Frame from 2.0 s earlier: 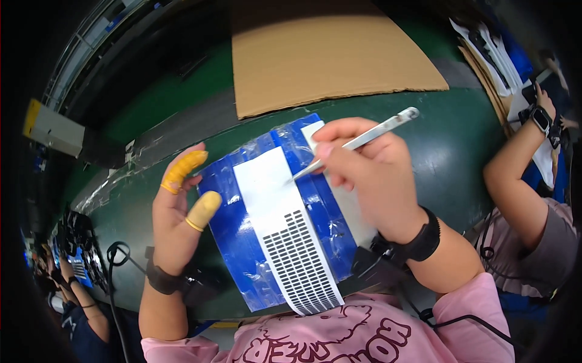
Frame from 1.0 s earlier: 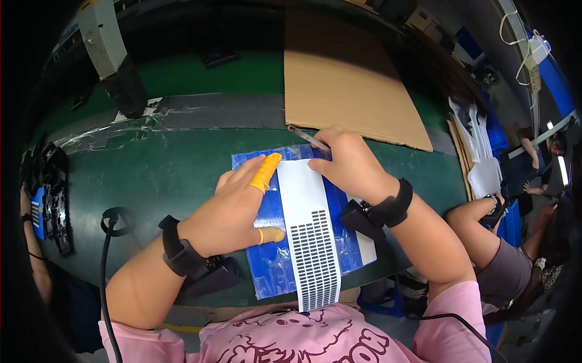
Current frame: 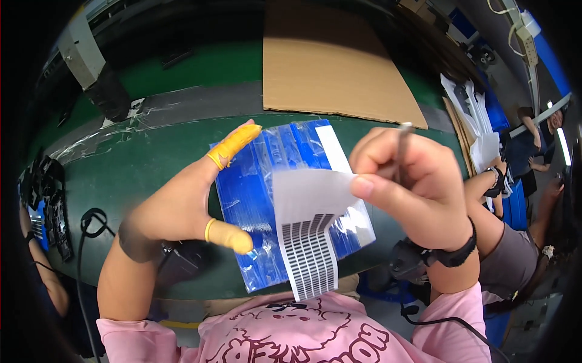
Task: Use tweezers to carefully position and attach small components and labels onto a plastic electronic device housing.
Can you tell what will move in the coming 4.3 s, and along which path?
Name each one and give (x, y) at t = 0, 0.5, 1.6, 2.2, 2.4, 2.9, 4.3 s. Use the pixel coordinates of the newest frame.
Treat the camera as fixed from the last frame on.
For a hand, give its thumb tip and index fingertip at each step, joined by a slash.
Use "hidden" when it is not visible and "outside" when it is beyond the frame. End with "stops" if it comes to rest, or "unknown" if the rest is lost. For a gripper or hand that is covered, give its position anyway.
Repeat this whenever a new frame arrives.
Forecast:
metal tweezers: (402, 154) (379, 166) (351, 245) (333, 237) (328, 239) (321, 237) (297, 189)
white sheet of small black labels: (307, 229) (308, 239) (315, 170) (291, 181) (291, 180) (287, 185) (283, 180)
left hand: (250, 256)/(258, 137) (304, 221)/(306, 203) (282, 97)/(327, 115) (281, 119)/(279, 122) (282, 121)/(279, 120) (275, 129)/(266, 123) (259, 126)/(261, 97)
right hand: (354, 187)/(368, 185) (354, 203)/(360, 187) (324, 262)/(324, 244) (308, 257)/(310, 271) (305, 258)/(310, 273) (301, 258)/(313, 274) (309, 174)/(295, 151)

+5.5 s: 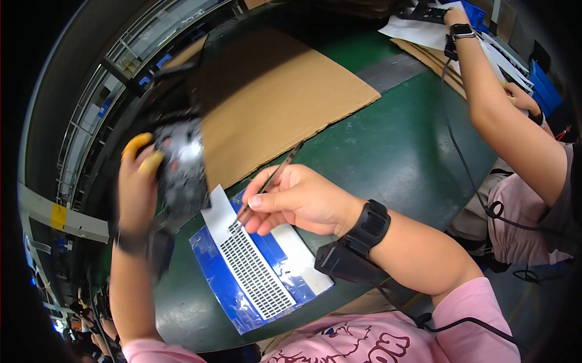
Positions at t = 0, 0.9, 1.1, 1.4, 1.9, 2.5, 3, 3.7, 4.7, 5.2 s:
metal tweezers: (270, 181) (238, 207) (240, 203) (239, 206) (217, 263) (218, 262) (221, 260) (238, 219) (217, 254) (218, 256)
black plastic device housing: (180, 154) (154, 259) (158, 254) (157, 257) (151, 266) (150, 268) (147, 267) (154, 259) (160, 263) (160, 263)
left hand: (156, 156)/(157, 141) (155, 269)/(161, 251) (157, 266)/(166, 247) (159, 265)/(168, 246) (168, 266)/(178, 245) (168, 266)/(178, 245) (179, 277)/(178, 248) (147, 268)/(150, 252) (180, 270)/(190, 248) unknown
right hand: (254, 198)/(248, 199) (227, 217)/(230, 210) (229, 215)/(231, 210) (229, 218)/(230, 210) (214, 275)/(207, 262) (215, 272)/(210, 257) (216, 269)/(211, 256) (229, 230)/(226, 221) (213, 260)/(208, 246) (213, 262)/(208, 248)

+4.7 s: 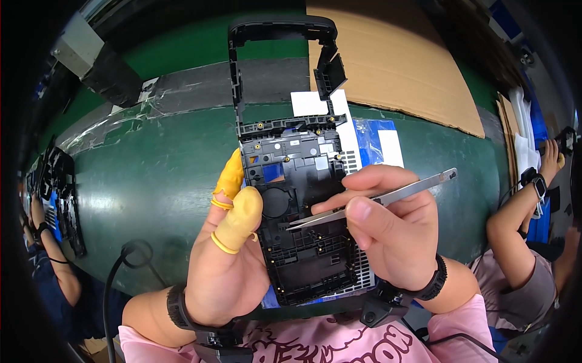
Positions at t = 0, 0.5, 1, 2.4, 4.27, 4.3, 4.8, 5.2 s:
metal tweezers: (375, 201) (374, 205) (373, 204) (390, 146) (457, 208) (449, 208) (423, 217) (420, 213)
black plastic device housing: (296, 177) (294, 178) (292, 179) (194, 26) stops
black plastic device housing: hidden hidden hidden hidden (344, 168) (345, 169) (329, 158) (328, 157)
right hand: (355, 206)/(345, 176) (352, 208)/(343, 179) (350, 209)/(342, 178) (366, 150)/(364, 141) (442, 215)/(432, 186) (427, 217)/(420, 190) (397, 230)/(398, 199) (400, 223)/(399, 195)

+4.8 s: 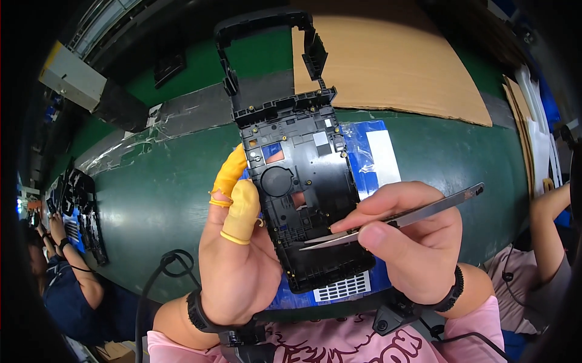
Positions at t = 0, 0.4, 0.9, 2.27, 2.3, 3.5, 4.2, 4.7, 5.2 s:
metal tweezers: (396, 222) (392, 218) (389, 218) (380, 167) (382, 167) (393, 201) (390, 200) (398, 194) (446, 141)
black plastic device housing: (298, 168) (297, 168) (297, 169) (192, 145) (198, 144) hidden (313, 180) (312, 179) (249, 39)
left hand: (241, 183)/(251, 146) (233, 183)/(255, 147) (233, 187)/(252, 148) (138, 163)/(162, 124) (145, 161)/(166, 122) unknown
right hand: (366, 236)/(368, 204) (368, 229)/(369, 199) (366, 229)/(366, 197) (353, 170)/(349, 158) (354, 171)/(349, 158) (371, 205)/(365, 173) (372, 204)/(361, 171) (389, 189)/(375, 157) (433, 132)/(415, 119)

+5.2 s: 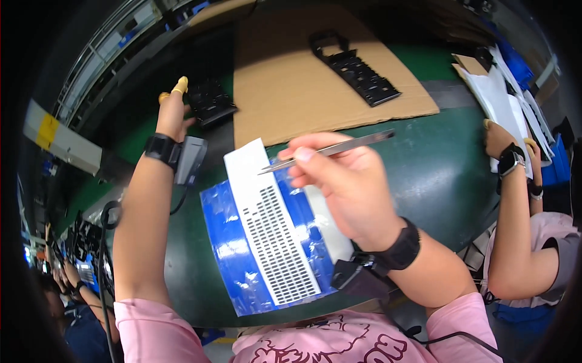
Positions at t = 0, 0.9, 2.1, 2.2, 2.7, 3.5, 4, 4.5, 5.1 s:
metal tweezers: (327, 152) (334, 152) (269, 231) (267, 229) (265, 228) (264, 229) (268, 229) (286, 185) (274, 200)
black plastic device housing: (209, 98) (182, 107) (182, 107) (182, 107) (182, 107) (182, 107) (182, 107) (182, 107) hidden
black plastic device housing: (356, 71) (203, 173) (202, 211) (201, 211) (195, 210) (191, 213) (196, 211) (166, 206) (184, 212)
left hand: (188, 84)/(185, 86) (169, 176)/(180, 160) (189, 216)/(208, 198) (188, 217)/(207, 198) (189, 219)/(205, 200) (189, 220)/(205, 200) (225, 254)/(206, 203) (138, 220)/(144, 200) (174, 218)/(193, 197)
right hand: (306, 149)/(297, 143) (305, 162)/(303, 153) (252, 241)/(248, 223) (251, 242)/(247, 225) (250, 240)/(246, 221) (251, 241)/(246, 220) (253, 239)/(247, 223) (267, 198)/(264, 185) (262, 204)/(262, 183)

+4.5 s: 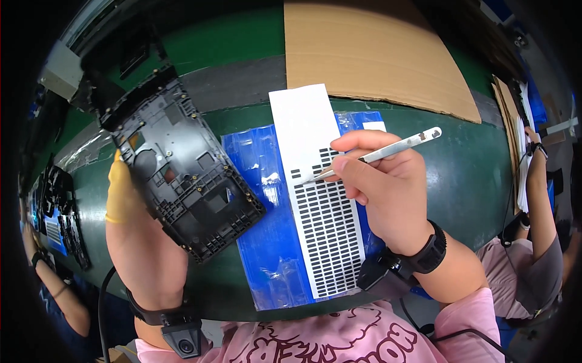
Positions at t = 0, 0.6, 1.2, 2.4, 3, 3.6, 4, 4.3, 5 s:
metal tweezers: (375, 155) (390, 178) (363, 211) (406, 157) (422, 141) (419, 142) (406, 136) (480, 120) (462, 114)
black plastic device housing: (173, 154) (232, 172) (263, 188) (223, 47) hidden hidden hidden hidden hidden
left hand: (115, 177)/(131, 140) (184, 177)/(217, 143) (228, 198)/(256, 164) (175, 35)/(188, 29) unknown
right hand: (341, 166)/(338, 146) (369, 180)/(365, 146) (338, 225)/(329, 189) (372, 164)/(368, 148) (397, 137)/(394, 129) (395, 136)/(391, 127) (382, 133)/(377, 125) (453, 108)/(451, 102) (444, 103)/(442, 101)

